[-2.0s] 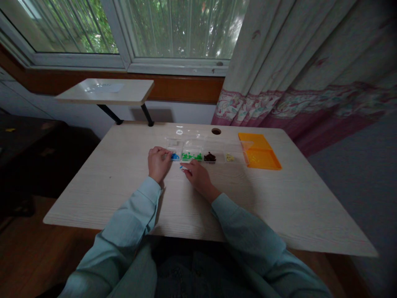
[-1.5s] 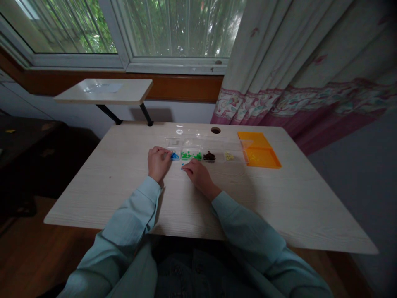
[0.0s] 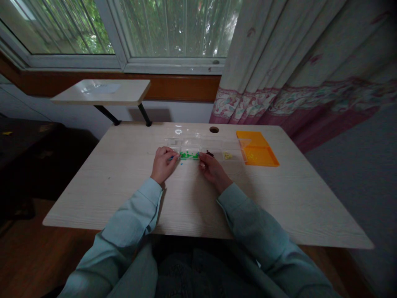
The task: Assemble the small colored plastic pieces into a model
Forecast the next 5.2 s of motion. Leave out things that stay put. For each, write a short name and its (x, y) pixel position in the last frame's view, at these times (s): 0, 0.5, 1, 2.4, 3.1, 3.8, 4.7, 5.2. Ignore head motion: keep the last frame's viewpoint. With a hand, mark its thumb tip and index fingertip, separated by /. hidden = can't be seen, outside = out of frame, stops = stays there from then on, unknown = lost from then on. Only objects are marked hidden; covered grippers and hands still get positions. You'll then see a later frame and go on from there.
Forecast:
tiny blue plastic piece: (182, 163) (182, 163) (182, 163) (186, 162) (176, 155) hidden hidden hidden
left hand: (178, 156)/(178, 157) (186, 163)/(187, 158) (188, 165)/(188, 158) (186, 163)/(186, 160) (177, 154)/(177, 155) (174, 153)/(173, 155) stops
right hand: (200, 155)/(199, 157) (197, 158)/(197, 159) (192, 161)/(190, 163) (191, 162)/(191, 167) (184, 168)/(182, 163) (185, 169)/(182, 171) (193, 160)/(192, 163) (199, 156)/(200, 158)

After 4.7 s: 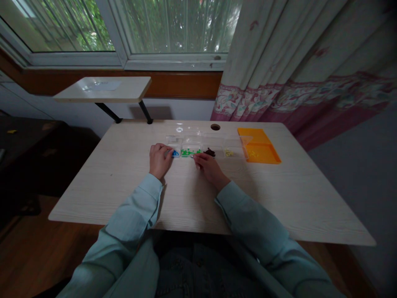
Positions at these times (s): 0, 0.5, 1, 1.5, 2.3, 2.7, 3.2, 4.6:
tiny blue plastic piece: hidden hidden hidden (191, 158) (190, 156) (180, 149) hidden hidden
left hand: (172, 151)/(172, 150) (172, 151)/(172, 150) (190, 160)/(188, 154) (190, 160)/(190, 156) (187, 159)/(190, 155) (178, 152)/(181, 149) (171, 149)/(171, 147) (170, 141)/(169, 133)
right hand: (194, 157)/(193, 160) (200, 153)/(200, 155) (195, 156)/(195, 158) (192, 157)/(192, 162) (193, 156)/(193, 162) (194, 156)/(192, 160) stops

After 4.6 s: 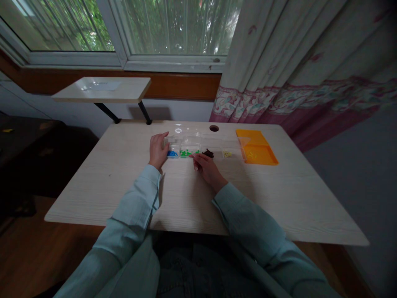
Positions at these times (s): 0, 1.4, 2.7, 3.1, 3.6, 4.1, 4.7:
left hand: (169, 142)/(168, 133) (173, 153)/(176, 150) (173, 153)/(174, 146) (172, 153)/(174, 146) (172, 153)/(175, 146) (179, 157)/(181, 147) (180, 155)/(182, 145)
right hand: (195, 156)/(192, 160) (197, 156)/(193, 158) (194, 137)/(192, 136) (194, 152)/(189, 148) (191, 166)/(188, 158) (190, 165)/(188, 155) (190, 166)/(189, 153)

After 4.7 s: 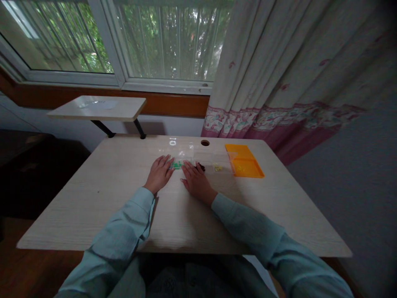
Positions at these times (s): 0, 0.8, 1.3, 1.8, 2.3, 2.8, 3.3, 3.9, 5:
right hand: (183, 181)/(181, 167) (209, 155)/(204, 153) (207, 154)/(204, 154) (200, 171)/(200, 160) (198, 179)/(200, 164) (194, 176)/(199, 161) (227, 154)/(226, 143) (227, 158)/(223, 158) (228, 162)/(226, 158)

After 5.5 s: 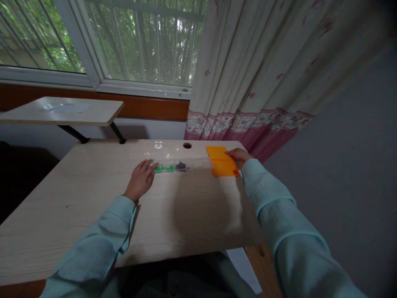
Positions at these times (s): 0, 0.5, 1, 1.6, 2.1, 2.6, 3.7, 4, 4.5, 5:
small clear box of yellow pieces: (198, 165) (198, 165) (198, 165) (198, 165) (198, 165) (198, 165) (204, 157) (219, 158) stops
orange hinged plastic case: (221, 162) (224, 161) (228, 169) (227, 170) (225, 170) (221, 165) (220, 170) stops
left hand: (153, 173)/(158, 164) (153, 173)/(158, 164) (153, 173)/(158, 164) (154, 173)/(157, 165) (153, 173)/(157, 164) (153, 173)/(158, 164) (153, 174)/(150, 160) stops

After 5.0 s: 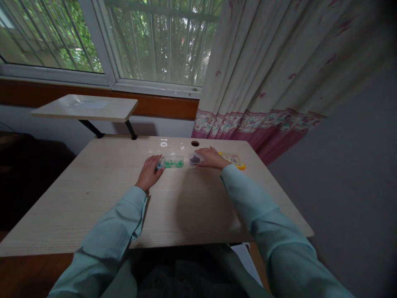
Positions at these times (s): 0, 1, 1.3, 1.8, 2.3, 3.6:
small clear box of blue pieces: (159, 164) (161, 165) (162, 165) (163, 166) (164, 166) (227, 144)
clear box of green pieces: (174, 161) (174, 161) (178, 162) (220, 150) (236, 155) (234, 157)
clear box of dark brown pieces: (197, 159) (222, 159) (231, 159) stops
left hand: (163, 168)/(162, 156) (164, 169)/(162, 156) (163, 170)/(161, 156) (164, 170)/(162, 156) (164, 170)/(162, 156) (172, 175)/(174, 162)
right hand: (198, 164)/(195, 152) (203, 160)/(198, 145) (180, 170)/(176, 156) (226, 153)/(224, 140) (240, 159)/(238, 144) (228, 152)/(227, 140)

